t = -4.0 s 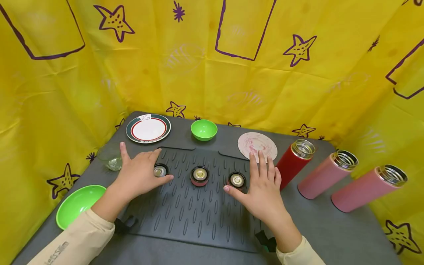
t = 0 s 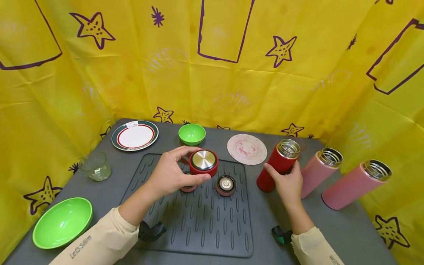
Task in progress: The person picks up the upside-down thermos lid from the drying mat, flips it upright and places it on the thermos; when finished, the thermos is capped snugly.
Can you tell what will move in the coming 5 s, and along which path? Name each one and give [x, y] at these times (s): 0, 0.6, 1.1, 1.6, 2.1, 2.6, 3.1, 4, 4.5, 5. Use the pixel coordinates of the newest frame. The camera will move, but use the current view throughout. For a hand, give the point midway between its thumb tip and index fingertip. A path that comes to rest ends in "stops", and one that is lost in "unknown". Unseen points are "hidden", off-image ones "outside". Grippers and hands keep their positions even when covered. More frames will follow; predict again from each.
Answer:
red thermos lid: [203, 163] [209, 157] [226, 160] [227, 165] [224, 166] [225, 166] [223, 164] [226, 161] stops
red thermos: [277, 166] [270, 172] [222, 197] [220, 198] [217, 197] [217, 197] [216, 197] [218, 193] stops
left hand: [203, 165] [209, 160] [226, 163] [228, 169] [225, 169] [222, 166] [223, 166] [225, 159] [227, 163] [228, 163]
right hand: [275, 160] [265, 167] [215, 189] [212, 186] [209, 188] [209, 190] [209, 187] [212, 184] stops

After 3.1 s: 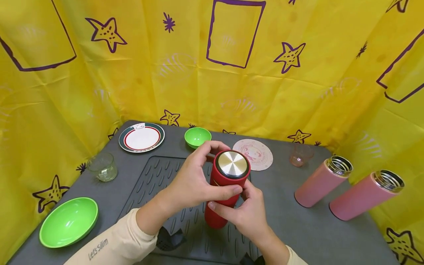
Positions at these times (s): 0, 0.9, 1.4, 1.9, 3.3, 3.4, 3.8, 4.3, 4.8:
red thermos lid: [232, 168] [235, 165] [238, 166] [237, 165] [237, 169] [239, 167] stops
red thermos: [223, 201] [225, 197] [228, 199] [228, 198] [228, 200] [227, 201] [227, 200] [230, 194] [229, 198]

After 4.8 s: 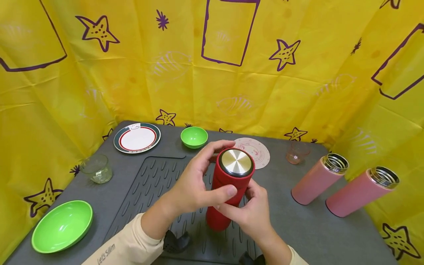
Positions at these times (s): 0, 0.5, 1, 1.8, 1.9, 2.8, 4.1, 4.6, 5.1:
left hand: [233, 165] [233, 165] [235, 167] [235, 168] [235, 168] [232, 167] [236, 171] [238, 175] [234, 171]

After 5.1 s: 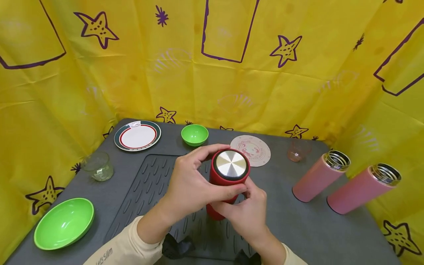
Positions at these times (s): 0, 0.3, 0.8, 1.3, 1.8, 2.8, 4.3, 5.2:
red thermos lid: [230, 167] [229, 171] [231, 174] [233, 167] [236, 170] [296, 150] stops
red thermos: [222, 200] [221, 202] [222, 205] [223, 196] [224, 198] [281, 169] stops
pink thermos lid: hidden hidden hidden hidden hidden [192, 180] [194, 178] [218, 188]
left hand: [235, 169] [232, 174] [234, 177] [235, 173] [240, 173] [183, 170] [193, 179] [218, 191]
right hand: [216, 187] [214, 191] [214, 196] [218, 190] [221, 194] [280, 162] [274, 180] [216, 188]

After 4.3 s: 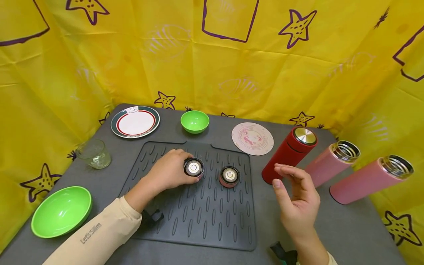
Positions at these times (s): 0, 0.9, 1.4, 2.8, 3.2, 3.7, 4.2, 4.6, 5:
pink thermos lid: [193, 169] [218, 182] [221, 176] [210, 176] [206, 173] [204, 167] [221, 163] [236, 165] [236, 165]
pink thermos: [329, 165] [329, 165] [329, 165] [325, 169] [325, 167] [342, 188] [249, 204] [227, 199] [227, 198]
left hand: [192, 169] [218, 185] [219, 180] [211, 180] [207, 177] [205, 171] [221, 167] [237, 169] [236, 168]
right hand: [278, 175] [216, 181] [220, 179] [341, 161] [325, 161] [339, 181] [242, 202] [220, 190] [219, 188]

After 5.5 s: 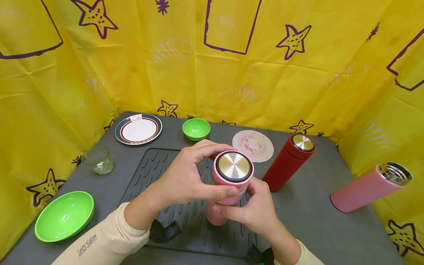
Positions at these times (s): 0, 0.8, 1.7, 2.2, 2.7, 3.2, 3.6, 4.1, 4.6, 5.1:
left hand: [234, 173] [233, 172] [236, 165] [236, 163] [237, 164] [232, 163] [232, 163] [235, 168] stops

